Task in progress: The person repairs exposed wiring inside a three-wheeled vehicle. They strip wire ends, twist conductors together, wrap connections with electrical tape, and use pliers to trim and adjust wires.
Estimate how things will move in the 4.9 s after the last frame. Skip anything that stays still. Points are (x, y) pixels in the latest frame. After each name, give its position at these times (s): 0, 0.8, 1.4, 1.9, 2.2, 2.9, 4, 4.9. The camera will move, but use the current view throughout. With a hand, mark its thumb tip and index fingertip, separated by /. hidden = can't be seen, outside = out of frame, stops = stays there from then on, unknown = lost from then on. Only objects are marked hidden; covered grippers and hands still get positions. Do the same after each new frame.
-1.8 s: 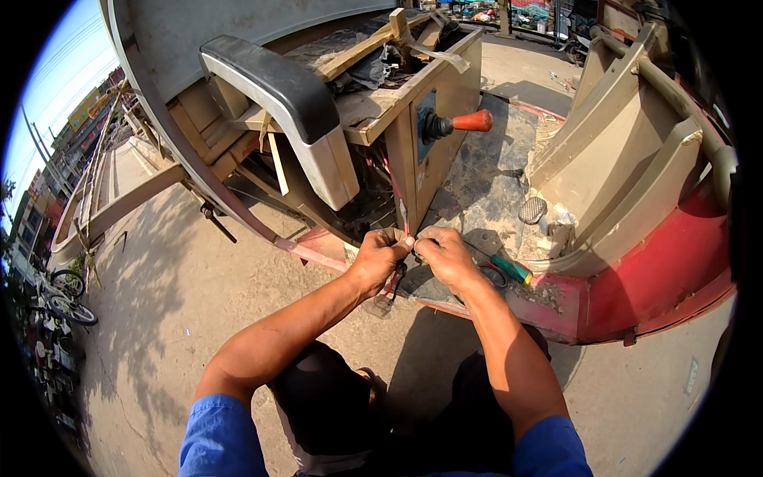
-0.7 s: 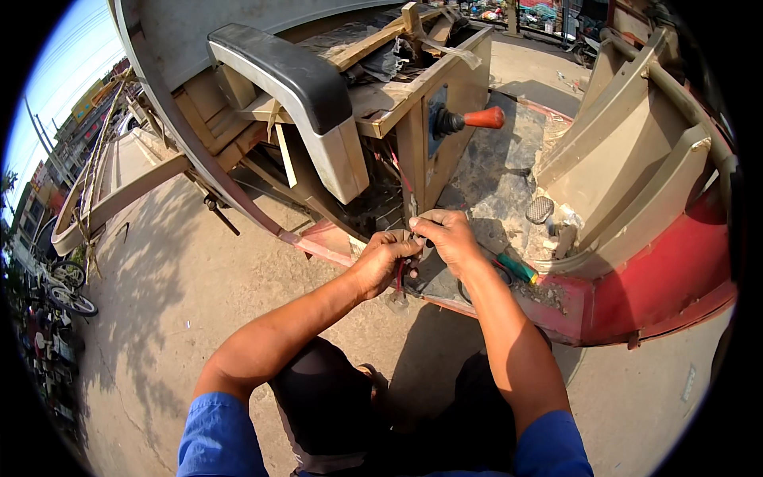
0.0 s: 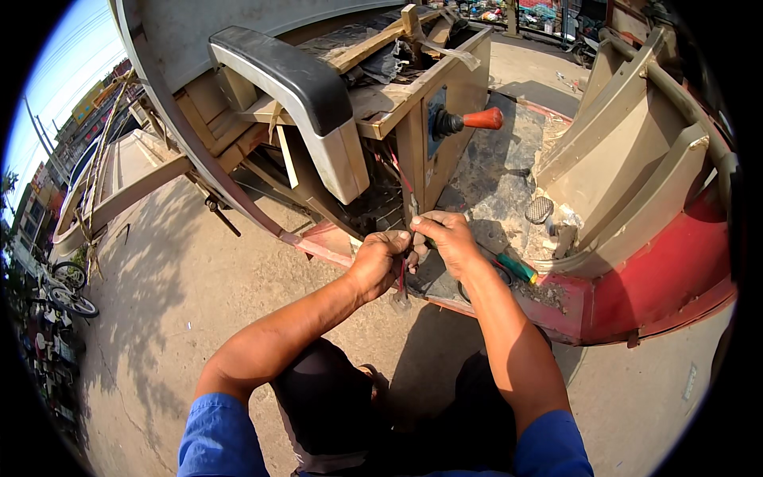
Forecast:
large metal scissors: (483, 281) (483, 281) (483, 281) (483, 281) (483, 281) (469, 282) (448, 294) (434, 288)
black electrical tape roll: (429, 242) (427, 243) (445, 253) (456, 259) (447, 269) stops
red and black wires with clear plastic connector: (402, 272) (400, 272) (398, 272) (390, 276) (388, 277) (388, 273) (384, 274) (395, 275)
left hand: (408, 234)/(420, 239) (405, 230)/(413, 244) (402, 229)/(414, 245) (403, 260)/(414, 247) (399, 264)/(410, 247) (405, 257)/(410, 243) (402, 245)/(391, 241) (419, 251)/(413, 247)
right hand: (415, 220)/(415, 232) (415, 215)/(413, 230) (479, 241)/(478, 237) (443, 268)/(449, 248) (466, 261)/(475, 249) (478, 291)/(494, 277) (447, 293)/(455, 294) (432, 294)/(448, 283)

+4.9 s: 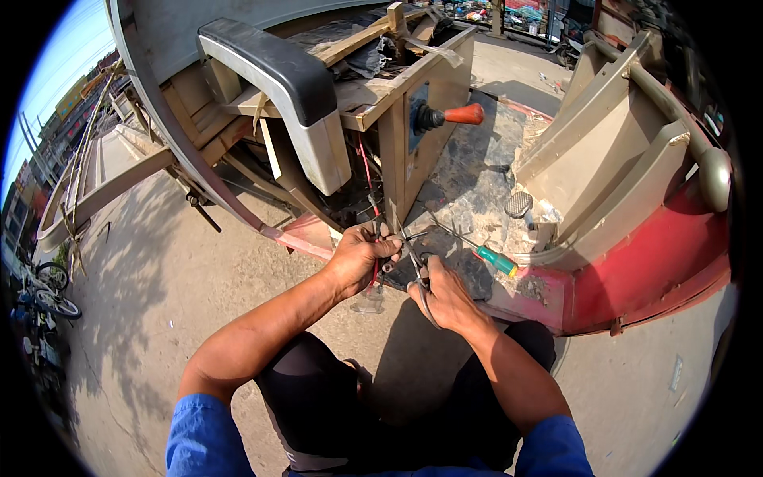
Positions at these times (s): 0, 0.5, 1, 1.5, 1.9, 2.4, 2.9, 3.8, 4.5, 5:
red and black wires with clear plastic connector: (377, 267) (376, 268) (375, 265) (383, 266) (378, 261) (378, 255) (374, 252) (380, 250) (379, 245) (389, 246)
left hand: (400, 243)/(394, 239) (399, 247)/(394, 241) (397, 239)/(394, 234) (398, 243)/(381, 230) (395, 245)/(386, 243) (398, 248)/(394, 244) (394, 243)/(382, 244) (400, 242)/(399, 244) (398, 242)/(397, 245) (419, 256)/(389, 251)
right hand: (413, 286)/(429, 275) (413, 282)/(430, 271) (418, 279)/(436, 272) (419, 277)/(438, 271) (417, 276)/(434, 270) (422, 276)/(440, 264) (416, 283)/(429, 284) (421, 271)/(437, 262) (418, 275)/(432, 267) (411, 279)/(427, 282)

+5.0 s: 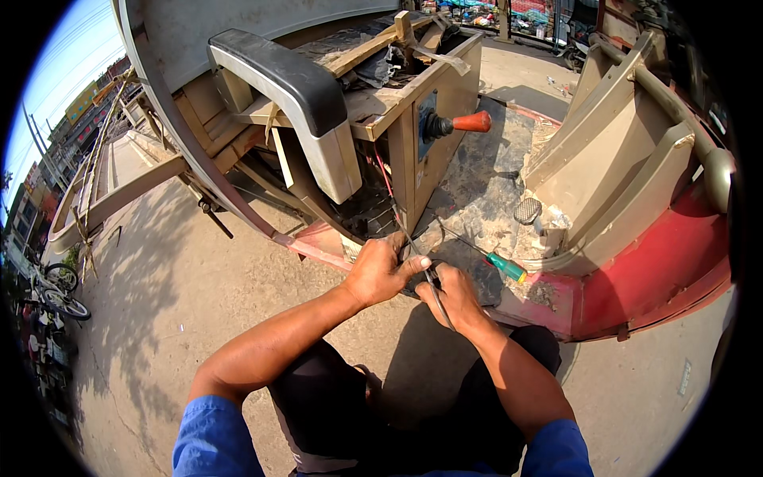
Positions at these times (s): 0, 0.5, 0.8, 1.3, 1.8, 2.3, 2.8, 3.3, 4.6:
large metal scissors: (429, 278) (427, 278) (424, 269) (472, 241) (487, 260) hidden hidden hidden (492, 265)
red and black wires with clear plastic connector: (399, 253) (399, 253) (394, 248) (394, 242) (405, 241) (419, 253) (428, 254) (422, 252) (408, 257)
left hand: (428, 262)/(399, 258) (426, 263)/(397, 260) (424, 251)/(395, 254) (422, 252)/(397, 253) (410, 244)/(407, 256) (423, 257)/(408, 271) (428, 257)/(417, 269) (423, 255)/(420, 265) (417, 246)/(421, 251)
right hand: (420, 285)/(437, 288) (418, 286)/(433, 290) (416, 281)/(426, 287) (456, 248)/(464, 260) (492, 265)/(498, 258) (436, 240)/(431, 236) (439, 238)/(434, 243) (435, 236)/(430, 242) (435, 240)/(429, 239)

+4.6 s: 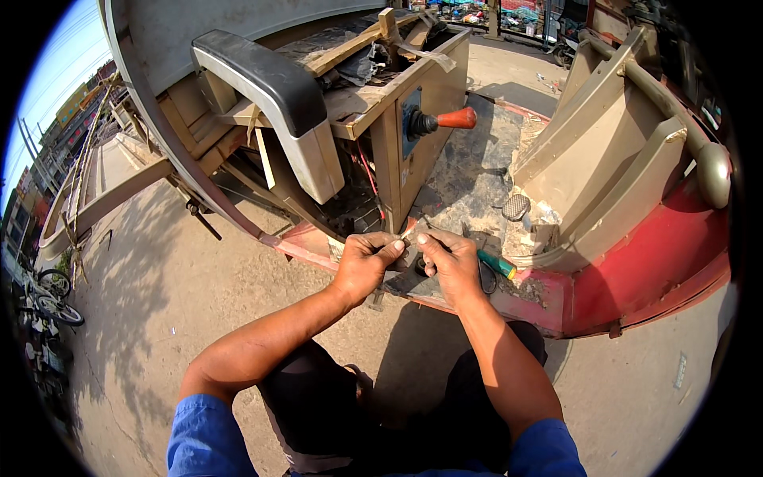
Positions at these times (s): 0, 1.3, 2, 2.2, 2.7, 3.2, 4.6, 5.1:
red and black wires with clear plastic connector: (393, 256) (411, 276) stops
right hand: (420, 239)/(414, 238) (409, 255)/(413, 258) (412, 253)/(412, 259) unknown

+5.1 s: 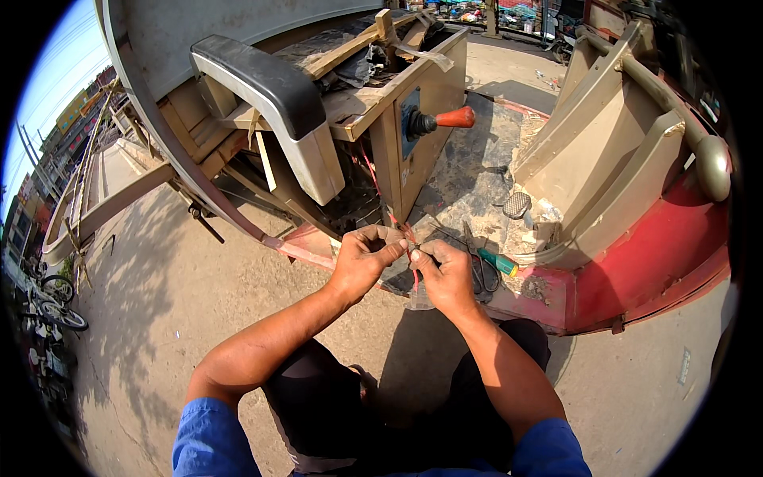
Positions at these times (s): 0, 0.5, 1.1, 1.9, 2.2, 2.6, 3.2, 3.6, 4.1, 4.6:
red and black wires with clear plastic connector: (416, 275) (414, 277) (400, 274) stops
left hand: (405, 241)/(405, 244) (407, 245)/(405, 247) (411, 253)/(408, 254) stops

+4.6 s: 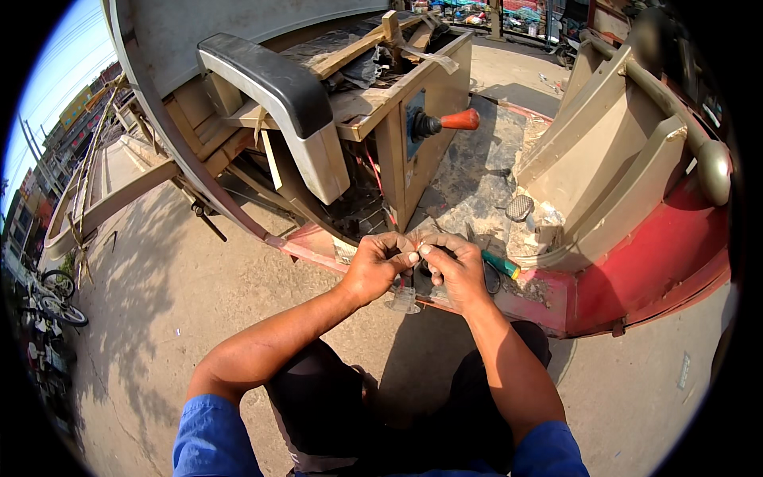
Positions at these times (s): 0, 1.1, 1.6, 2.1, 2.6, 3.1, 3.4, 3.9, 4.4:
large metal scissors: (490, 274) (490, 274) (490, 274) (490, 274) (455, 268) (440, 263) (329, 262) (254, 229) (253, 219)
red and black wires with clear plastic connector: (408, 277) (453, 223) (450, 227) (442, 230) (434, 231) stops
left hand: (418, 255)/(415, 258) (378, 218)/(375, 205) (383, 202)/(383, 189) (390, 191)/(377, 185) (402, 174)/(381, 175) (408, 173)/(388, 175) (405, 181)/(386, 184) (399, 197)/(382, 199) (390, 190)/(375, 192)
right hand: (425, 248)/(422, 249) (461, 223)/(465, 225) (456, 222)/(459, 225) (459, 229)/(462, 231) (493, 279)/(502, 270) (498, 278)/(506, 284) (430, 284)/(438, 288) (385, 217)/(388, 228) (383, 218)/(388, 234)

